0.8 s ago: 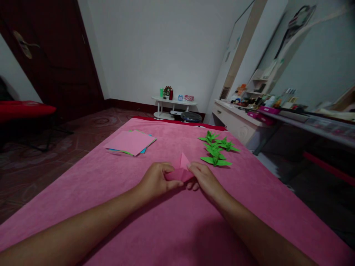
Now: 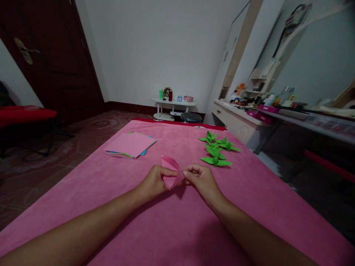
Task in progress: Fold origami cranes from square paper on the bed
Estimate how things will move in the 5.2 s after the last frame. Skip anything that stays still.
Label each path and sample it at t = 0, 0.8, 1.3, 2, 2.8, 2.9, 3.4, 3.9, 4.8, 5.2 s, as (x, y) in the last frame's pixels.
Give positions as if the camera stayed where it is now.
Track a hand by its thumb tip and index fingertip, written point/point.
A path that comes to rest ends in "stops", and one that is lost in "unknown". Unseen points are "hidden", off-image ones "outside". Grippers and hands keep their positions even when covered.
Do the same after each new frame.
pink folded origami paper: (173, 173) (174, 166) (177, 167) (182, 176) (181, 181) (181, 182) (182, 180) (182, 178) (185, 172) (181, 166)
left hand: (184, 185)/(185, 185) (179, 177)/(177, 185) (179, 173)/(174, 180) (177, 174)/(174, 180) (176, 175)/(176, 177) (176, 176)/(176, 179) (179, 177)/(177, 163) (176, 169)/(175, 167) (181, 175)/(173, 186) (173, 164)/(169, 174)
right hand: (183, 172)/(183, 174) (179, 179)/(180, 180) (179, 178)/(180, 174) (191, 165)/(186, 167) (186, 171)/(188, 173) (185, 172)/(187, 172) (187, 169)/(187, 173) (189, 167)/(190, 171) (195, 164)/(194, 165) (194, 163)/(193, 167)

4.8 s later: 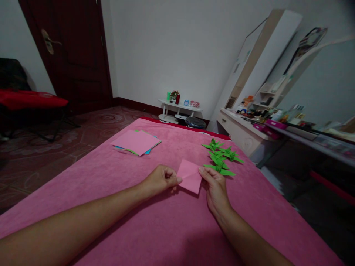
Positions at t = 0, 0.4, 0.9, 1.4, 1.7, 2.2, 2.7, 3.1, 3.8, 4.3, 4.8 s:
pink folded origami paper: (190, 177) (186, 170) (173, 175) (181, 176) (181, 179) (181, 177) (179, 179) (178, 178) (178, 178) (179, 178) (185, 148)
left hand: (186, 179)/(176, 189) (179, 166)/(174, 176) (170, 159)/(163, 167) (173, 189)/(187, 180) (173, 187)/(185, 181) (172, 187)/(185, 181) (176, 175)/(180, 165) (172, 186)/(178, 164) (178, 165)/(175, 160) (180, 173)/(178, 170) unknown
right hand: (200, 169)/(199, 170) (199, 169)/(197, 172) (181, 186)/(182, 195) (184, 185)/(185, 190) (185, 188)/(188, 195) (183, 199)/(178, 197) (185, 205)/(180, 201) (185, 204)/(178, 198) (186, 206)/(179, 201) (186, 206)/(179, 202) (197, 166)/(198, 165)

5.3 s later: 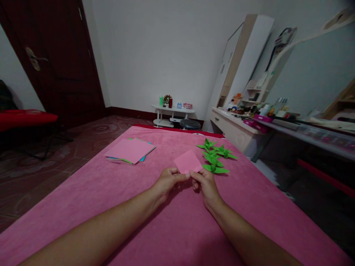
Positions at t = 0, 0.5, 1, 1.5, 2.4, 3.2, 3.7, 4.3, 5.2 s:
pink folded origami paper: (188, 163) (186, 163) (183, 159) (185, 161) (186, 163) (183, 166) (181, 175) (181, 175) (178, 202)
left hand: (191, 175)/(189, 176) (190, 175)/(185, 178) (187, 170)/(183, 179) (179, 161)/(180, 175) (183, 169)/(178, 168) (176, 168)/(176, 166) (172, 177)/(173, 177) (172, 180)/(174, 179) (166, 216)/(173, 214)
right hand: (191, 170)/(194, 179) (205, 163)/(202, 171) (185, 173)/(186, 182) (185, 175)/(187, 183) (193, 169)/(192, 177) (191, 175)/(187, 169) (187, 180)/(183, 184) (188, 178)/(189, 182) (192, 212)/(190, 217)

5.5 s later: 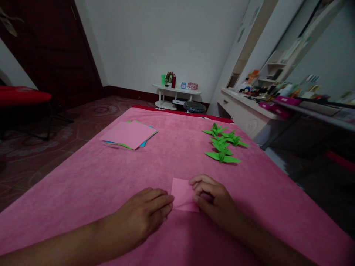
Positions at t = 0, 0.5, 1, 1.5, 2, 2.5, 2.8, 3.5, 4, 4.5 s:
pink folded origami paper: (184, 195) (183, 195) (183, 195) (183, 195) (180, 195) (184, 194) (184, 195) (184, 175) (168, 197) (176, 195)
left hand: (167, 215)/(177, 209) (165, 216)/(175, 213) (172, 229)/(183, 207) (174, 232)/(182, 213) (174, 232)/(179, 221) (173, 230)/(183, 218) (171, 231)/(184, 218) (169, 177)/(176, 173) (180, 186)/(174, 188) (176, 205)/(173, 197)
right hand: (198, 197)/(199, 202) (193, 193)/(194, 198) (192, 192)/(193, 197) (193, 193)/(193, 193) (190, 216)/(183, 191) (185, 264)/(189, 207) (195, 202)/(196, 198) (185, 180)/(183, 171) (191, 181)/(193, 182) (186, 192)/(181, 191)

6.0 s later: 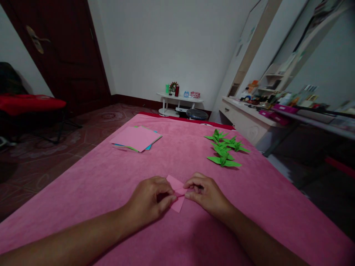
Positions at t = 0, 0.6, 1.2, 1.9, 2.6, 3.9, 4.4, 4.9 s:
left hand: (174, 197)/(174, 200) (169, 195)/(170, 201) (168, 194)/(169, 199) (168, 195)/(169, 199) (168, 196)/(169, 199) (154, 194)/(173, 186) (155, 195)/(170, 190) (155, 194)/(169, 194)
right hand: (187, 195)/(184, 190) (189, 190)/(184, 188) (189, 189)/(186, 189) (191, 191)/(188, 187) (183, 191)/(183, 190) (178, 193)/(181, 193) (175, 193)/(175, 194) (175, 194)/(175, 194)

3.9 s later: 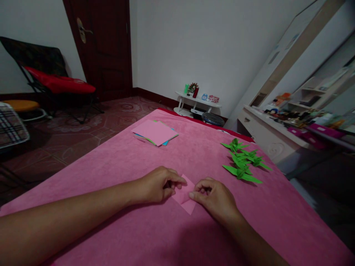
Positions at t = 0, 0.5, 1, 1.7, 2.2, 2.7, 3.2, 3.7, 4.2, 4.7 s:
pink folded origami paper: (185, 194) (184, 195) (185, 195) (187, 195) (190, 195) (189, 195) (203, 163) (213, 168) (209, 168) (209, 178)
left hand: (170, 191)/(189, 187) (170, 191)/(186, 190) (170, 191)/(184, 194) (181, 216)/(182, 208) (182, 217)/(177, 209) unknown
right hand: (191, 195)/(195, 196) (189, 194)/(188, 195) (187, 195)/(188, 195) (187, 195)/(188, 195) (199, 192)/(200, 189) (199, 183)/(199, 189) (209, 171)/(212, 179) (218, 177)/(213, 184) (212, 178)/(208, 188) (214, 178)/(210, 175)

